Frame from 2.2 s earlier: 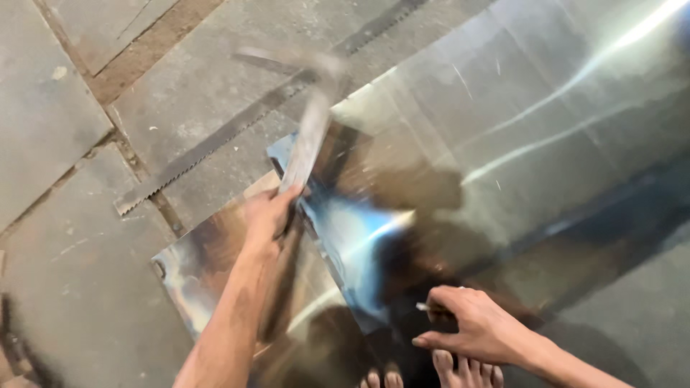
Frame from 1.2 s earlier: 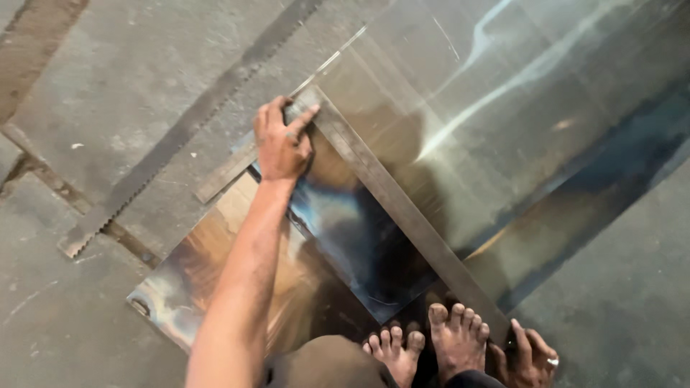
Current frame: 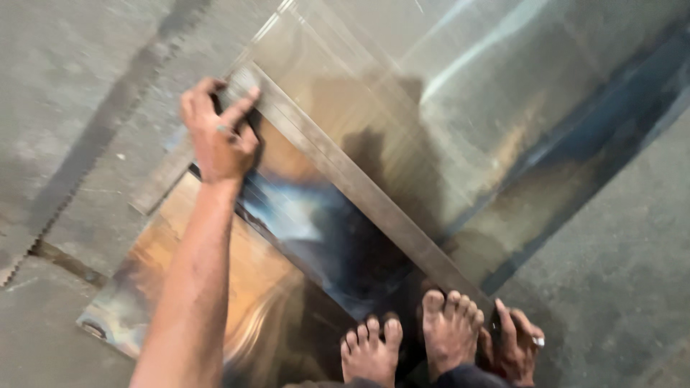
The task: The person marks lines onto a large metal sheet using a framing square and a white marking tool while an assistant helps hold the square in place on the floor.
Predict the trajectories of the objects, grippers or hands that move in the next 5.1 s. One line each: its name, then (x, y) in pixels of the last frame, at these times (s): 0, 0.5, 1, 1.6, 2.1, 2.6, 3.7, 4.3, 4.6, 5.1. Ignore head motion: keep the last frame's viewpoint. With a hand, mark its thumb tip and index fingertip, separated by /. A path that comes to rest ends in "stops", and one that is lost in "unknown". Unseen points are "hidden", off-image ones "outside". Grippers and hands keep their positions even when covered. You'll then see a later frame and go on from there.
steel L-shaped framing square: (340, 170) (341, 170) (341, 173) (333, 189) (287, 52) (256, 112) (260, 108) (258, 160) (195, 218) (201, 193)
small thin marking tool: hidden hidden hidden (430, 230) (404, 238) (379, 246) (312, 86) (346, 151) (331, 158) (309, 168)
left hand: (243, 126)/(256, 94) (247, 125)/(257, 93) (293, 135)/(257, 91) (280, 138)/(207, 62) (301, 125)/(295, 111) (258, 137)/(233, 111) (262, 133)/(239, 105) (270, 177)/(241, 145) (198, 244)/(180, 208) (181, 215)/(149, 186)
right hand: (483, 327)/(502, 305) (510, 281)/(514, 258) (316, 119)/(294, 83) (436, 240)/(441, 220) (371, 313)/(360, 266) (395, 256)/(377, 243) (316, 89)/(312, 78) (384, 201)/(374, 147) (304, 218)/(291, 174) (287, 194)/(284, 160)

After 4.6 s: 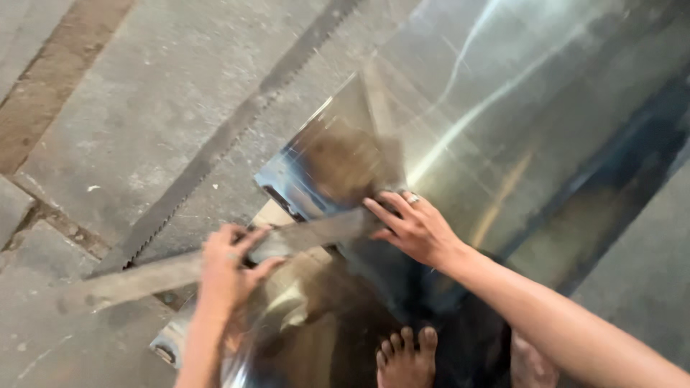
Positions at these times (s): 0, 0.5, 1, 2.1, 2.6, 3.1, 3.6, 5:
steel L-shaped framing square: (286, 239) (288, 218) (285, 217) (276, 222) (279, 222) (296, 221) (303, 220) (302, 222)
small thin marking tool: (409, 185) (386, 195) (365, 203) hidden hidden hidden (387, 200) (363, 146)
left hand: (284, 264)/(271, 231) (263, 240)/(241, 214) (264, 243)/(241, 215) (375, 178)/(365, 108) (376, 177)/(364, 104) (266, 244)/(238, 216) (265, 243)/(239, 217) (362, 150)/(357, 143)
right hand: (378, 240)/(371, 200) (363, 219)/(363, 189) (364, 216)/(365, 186) (399, 170)/(395, 147) (403, 175)/(394, 154) (375, 222)/(382, 190) (386, 217)/(391, 188) (414, 199)/(407, 123)

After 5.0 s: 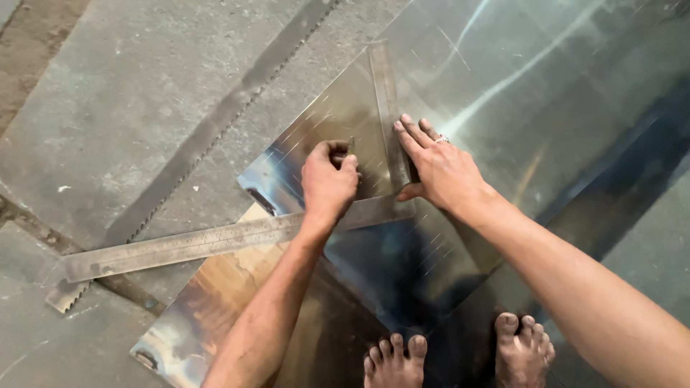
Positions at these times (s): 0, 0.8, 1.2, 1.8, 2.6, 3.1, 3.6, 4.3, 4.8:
steel L-shaped framing square: (286, 228) (288, 233) (310, 228) (352, 227) (403, 225) (410, 219) (410, 224) (353, 300) (345, 298)
small thin marking tool: (351, 148) (386, 183) (428, 192) (507, 209) (502, 251) (455, 203) hidden hidden (432, 288)
left hand: (350, 152)/(345, 144) (398, 187)/(384, 172) (297, 189)/(291, 170) (362, 242)/(339, 223) (400, 250)/(382, 227) (402, 247)/(385, 223) (405, 251)/(387, 228) (335, 322)/(316, 289) (329, 312)/(310, 287)
right hand: (405, 204)/(399, 124) (404, 193)/(408, 129) (374, 241)/(365, 197) (534, 229)/(529, 192) (509, 260)/(491, 244) (460, 207)/(456, 199) (483, 246)/(478, 239) (433, 302)/(433, 270) (429, 297)/(433, 268)

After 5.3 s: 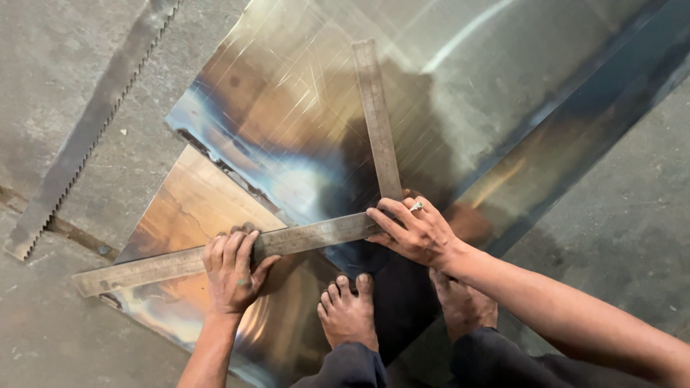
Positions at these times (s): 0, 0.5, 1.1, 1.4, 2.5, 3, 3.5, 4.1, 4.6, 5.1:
steel L-shaped framing square: (289, 240) (292, 241) (286, 245) (283, 243) (310, 241) (310, 244) (303, 245) (318, 238) (304, 247) (323, 234)
small thin marking tool: hidden hidden hidden hidden (399, 219) (404, 221) (363, 148) (406, 182) (416, 213) (377, 225)
left hand: (276, 257)/(253, 232) (299, 251)/(270, 215) (388, 204)/(378, 125) (387, 206)/(373, 134) (281, 261)/(252, 238) (346, 245)/(335, 215) (368, 155)/(362, 143) (410, 192)/(410, 180) (384, 189)/(383, 164) (288, 268)/(266, 226)
right hand: (372, 237)/(372, 209) (401, 226)/(398, 193) (405, 142)/(397, 110) (421, 198)/(412, 167) (403, 235)/(404, 206) (417, 235)/(402, 219) (419, 198)/(419, 110) (431, 187)/(422, 110) (415, 225)/(412, 188) (404, 223)/(400, 204)

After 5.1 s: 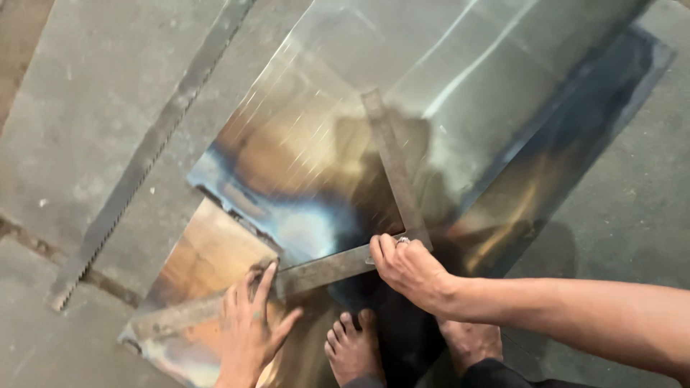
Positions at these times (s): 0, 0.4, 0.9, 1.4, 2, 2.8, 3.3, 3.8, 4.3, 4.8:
steel L-shaped framing square: (321, 273) (378, 130) outside outside outside outside outside outside outside outside
small thin marking tool: (371, 262) (455, 101) outside outside outside outside outside outside outside outside
left hand: (292, 306)/(270, 268) (361, 167)/(324, 146) outside outside outside outside outside outside outside outside
right hand: (396, 258)/(390, 241) (458, 116)/(465, 117) outside outside outside outside outside outside outside outside

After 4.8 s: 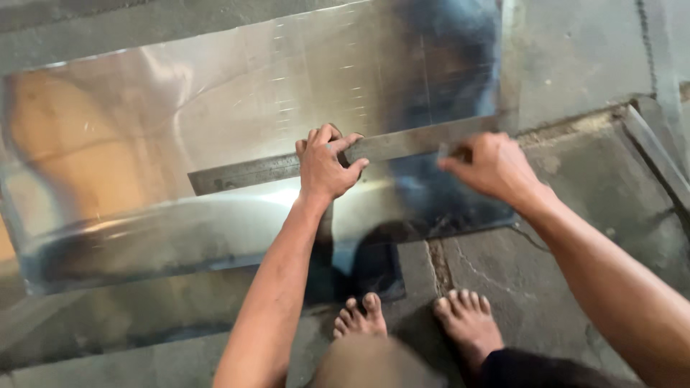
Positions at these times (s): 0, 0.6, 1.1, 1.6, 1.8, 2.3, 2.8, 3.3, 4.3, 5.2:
steel L-shaped framing square: (394, 145) (357, 284) (379, 281) (379, 272) (376, 273) (395, 259) (385, 256) (390, 269) (374, 286) (397, 280)
small thin marking tool: (444, 153) (439, 195) (435, 228) (433, 226) (434, 227) (441, 212) (448, 197) (455, 182) hidden hidden
left hand: (366, 168)/(359, 144) (331, 320)/(304, 299) (346, 328)/(315, 321) (343, 321)/(311, 313) (340, 322)/(309, 314) (401, 222)/(369, 189) (431, 198)/(387, 137) (436, 206)/(384, 154) (425, 206)/(382, 159) (373, 299)/(352, 290)
right hand: (441, 176)/(451, 156) (424, 242)/(410, 215) (442, 241)/(426, 217) (440, 238)/(425, 215) (441, 239)/(426, 216) (442, 237)/(427, 214) (438, 167)/(422, 141) (462, 189)/(453, 170) (463, 204)/(434, 180) (488, 268)/(445, 240)

